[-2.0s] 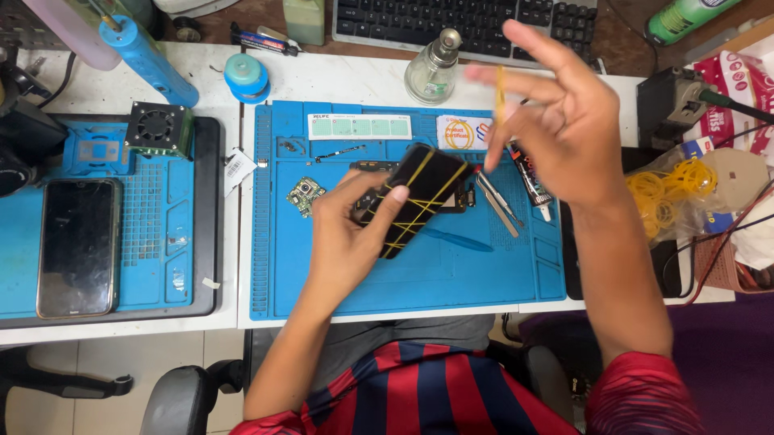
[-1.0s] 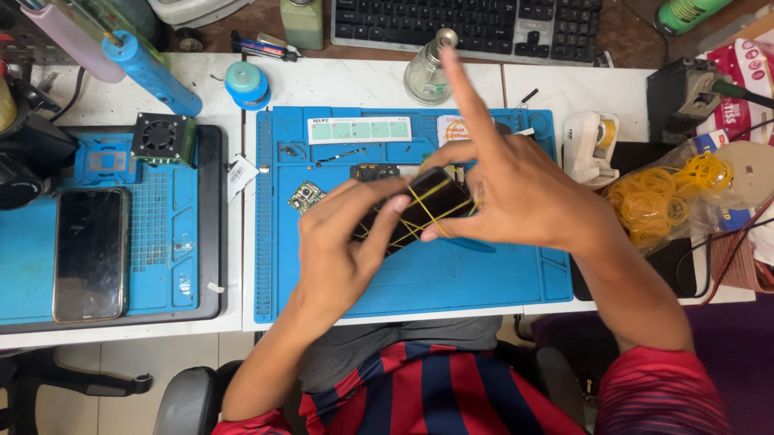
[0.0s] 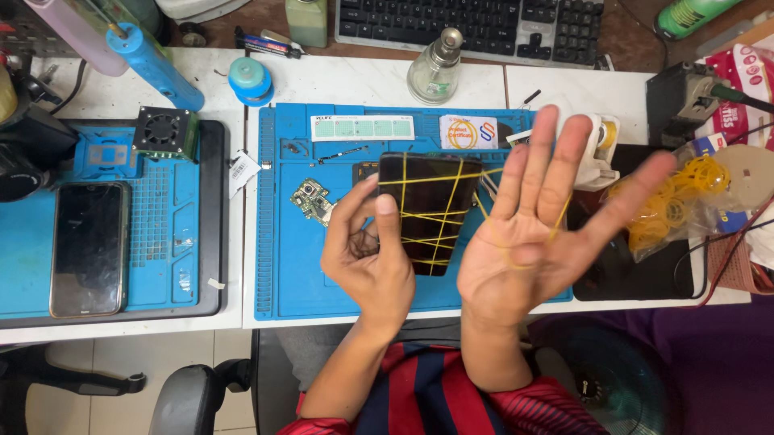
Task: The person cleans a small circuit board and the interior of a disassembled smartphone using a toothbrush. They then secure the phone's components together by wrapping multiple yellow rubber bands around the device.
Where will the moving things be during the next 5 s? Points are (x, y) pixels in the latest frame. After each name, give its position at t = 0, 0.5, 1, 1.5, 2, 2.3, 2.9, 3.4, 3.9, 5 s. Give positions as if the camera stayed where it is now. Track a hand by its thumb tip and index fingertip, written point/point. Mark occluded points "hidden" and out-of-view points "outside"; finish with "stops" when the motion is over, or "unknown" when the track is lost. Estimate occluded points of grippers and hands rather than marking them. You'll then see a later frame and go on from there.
black phone screen assembly with yellow bands: (426, 213) (430, 220) (420, 215) (383, 239) (377, 238) (377, 234) (381, 235) (384, 230) stops
yellow rubber band: (484, 181) (464, 206) (446, 207) (426, 230) (428, 236) (432, 230) (437, 232) (439, 226) (439, 230) (436, 221)
left hand: (388, 203)/(375, 182) (429, 236)/(453, 210) (416, 212)/(429, 181) (401, 209)/(406, 191) (419, 285)/(416, 195) (414, 278)/(422, 183) (423, 285)/(417, 188) (420, 278)/(424, 177) (437, 281)/(431, 183) (416, 270)/(425, 182)
right hand: (513, 236)/(648, 174) (474, 186)/(466, 179) (491, 185)/(499, 161) (432, 269)/(435, 181) (441, 274)/(442, 194) (442, 267)/(447, 186) (444, 269)/(447, 191) (442, 261)/(454, 186) (444, 272)/(454, 189) (447, 261)/(448, 173)

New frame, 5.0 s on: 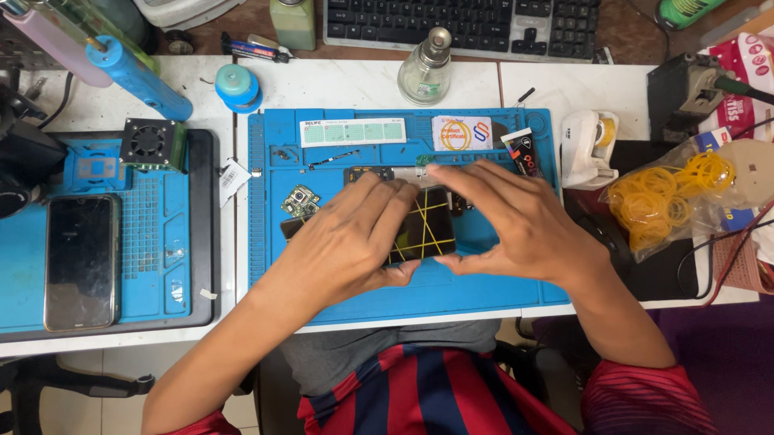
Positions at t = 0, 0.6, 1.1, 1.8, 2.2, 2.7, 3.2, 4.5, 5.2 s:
black phone screen assembly with yellow bands: (375, 234) (381, 239) (384, 234) (403, 195) (401, 227) (419, 226) (437, 253) (439, 246) (437, 243)
yellow rubber band: (426, 224) (430, 231) (435, 228) (463, 197) hidden hidden hidden hidden hidden
left hand: (408, 273)/(412, 185) (414, 277)/(403, 200) (422, 275)/(413, 190) (367, 227)/(345, 151) (361, 219)/(375, 215) (379, 285)/(343, 157) (390, 274)/(372, 200) (385, 291)/(388, 207) (387, 287)/(371, 207)
right hand: (440, 264)/(436, 175) (445, 265)/(444, 193) (449, 265)/(448, 187) (463, 246)/(473, 151) (473, 240)/(433, 197) (453, 273)/(470, 187) (487, 301)/(500, 188) (475, 282)/(508, 185) (476, 278)/(510, 184)

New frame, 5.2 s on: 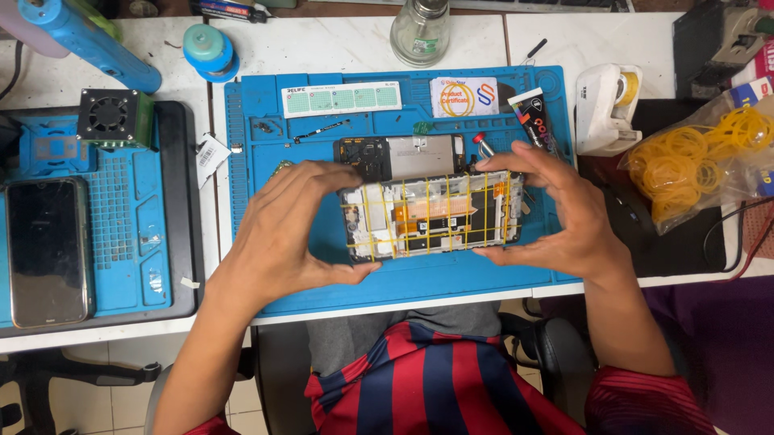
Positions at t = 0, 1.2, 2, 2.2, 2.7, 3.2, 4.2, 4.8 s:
black phone screen assembly with yellow bands: (432, 216) (432, 214) (420, 212) (414, 217) (401, 249) (393, 249) (412, 240) (410, 235)
blue toothbrush: (428, 212) (428, 212) (428, 212) (428, 212) (428, 212) (413, 190) outside (572, 189)
left hand: (377, 267)/(354, 177) (388, 267)/(369, 173) (371, 263)/(356, 177) (365, 269)/(350, 184) (363, 291)/(352, 222) (355, 291)/(347, 221) (372, 277)/(361, 198) (372, 272)/(359, 196)
right hand: (478, 253)/(515, 143) (476, 250)/(535, 133) (468, 252)/(514, 132) (461, 255)/(494, 138) (440, 283)/(440, 193) (441, 255)/(440, 198) outside (563, 189)/(569, 161)

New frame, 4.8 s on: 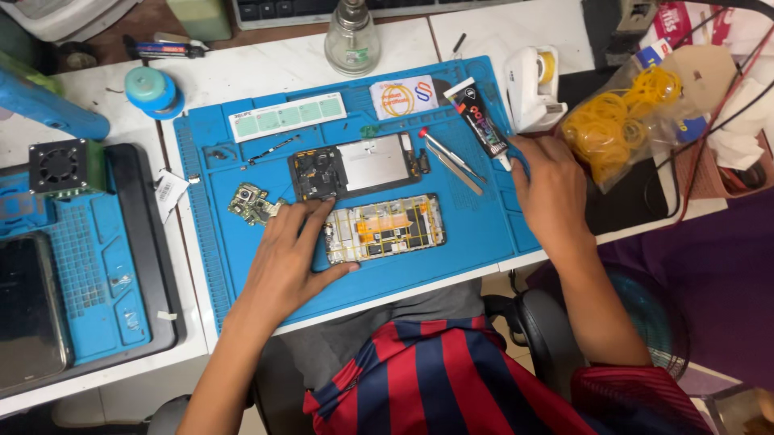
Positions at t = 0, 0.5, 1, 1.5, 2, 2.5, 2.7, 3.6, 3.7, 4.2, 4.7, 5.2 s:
black phone screen assembly with yellow bands: (385, 228) (384, 229) (384, 232) (382, 232) (384, 235) (361, 244) (308, 193) (289, 125) stops
metal tweezers: (455, 169) (443, 159) (515, 126) (495, 122) (474, 118) stops
black glue tube: (478, 120) (478, 120) (478, 120) (472, 120) (468, 121) (439, 111) stops
small red-capped screwdriver: (449, 152) (449, 152) (449, 152) (449, 152) (449, 152) (436, 147) (428, 123) (435, 91) stops
small green circuit board: (254, 204) (254, 204) (254, 204) (254, 204) (254, 204) (254, 204) (254, 204) (254, 204) (254, 204) (244, 216) (236, 217) (251, 112)
left hand: (356, 271)/(330, 201) (356, 272)/(329, 202) (358, 276)/(331, 207) (354, 276)/(321, 196) (359, 284)/(327, 204) (337, 297)/(308, 233) (286, 259)/(243, 188) (253, 189)/(225, 106) (245, 219)/(230, 152) (236, 234)/(239, 176) (229, 240)/(220, 200) (256, 132)/(230, 103)
right hand: (514, 162)/(514, 136) (443, 170)/(449, 161) (500, 129)/(506, 126) (472, 144)/(489, 119) (469, 141)/(475, 116) (415, 161)/(416, 130) (402, 135)/(399, 111) (386, 190)/(373, 151) (389, 195)/(373, 147) (390, 201)/(369, 131) (391, 200)/(367, 124) (388, 202)/(365, 121)

